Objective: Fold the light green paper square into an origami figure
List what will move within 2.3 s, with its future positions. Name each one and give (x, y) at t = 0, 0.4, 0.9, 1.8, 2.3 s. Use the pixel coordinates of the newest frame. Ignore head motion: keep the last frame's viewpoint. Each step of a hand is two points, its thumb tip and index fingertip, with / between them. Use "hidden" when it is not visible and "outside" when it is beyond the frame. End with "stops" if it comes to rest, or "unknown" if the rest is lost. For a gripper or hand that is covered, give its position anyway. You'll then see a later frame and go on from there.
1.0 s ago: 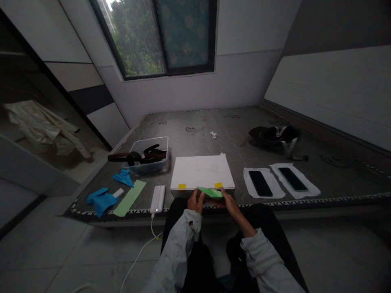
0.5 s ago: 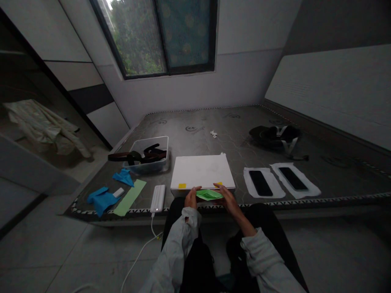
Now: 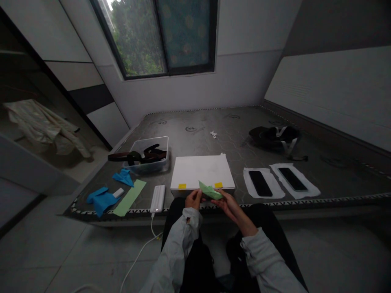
left hand: (201, 190)/(203, 191) (204, 191)/(205, 196) (210, 198)/(208, 191) (213, 201)/(210, 189) (212, 201)/(212, 192)
right hand: (219, 188)/(213, 190) (220, 186)/(217, 182) (220, 187)/(215, 186) (212, 196)/(212, 188) (213, 198)/(208, 192)

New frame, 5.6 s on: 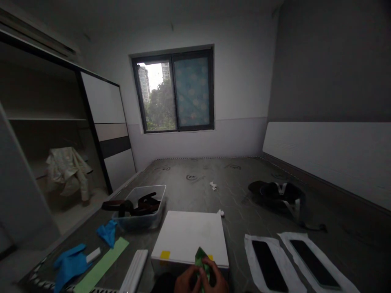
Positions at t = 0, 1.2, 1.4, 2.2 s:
light green folded paper: (202, 267) (199, 275) (200, 277) (202, 277)
left hand: (200, 277)/(202, 271) (196, 282)/(199, 277) (197, 284)/(200, 280) (200, 278)/(199, 264)
right hand: (203, 268)/(203, 261) (202, 283)/(199, 271) (202, 285)/(199, 273) (206, 280)/(204, 269)

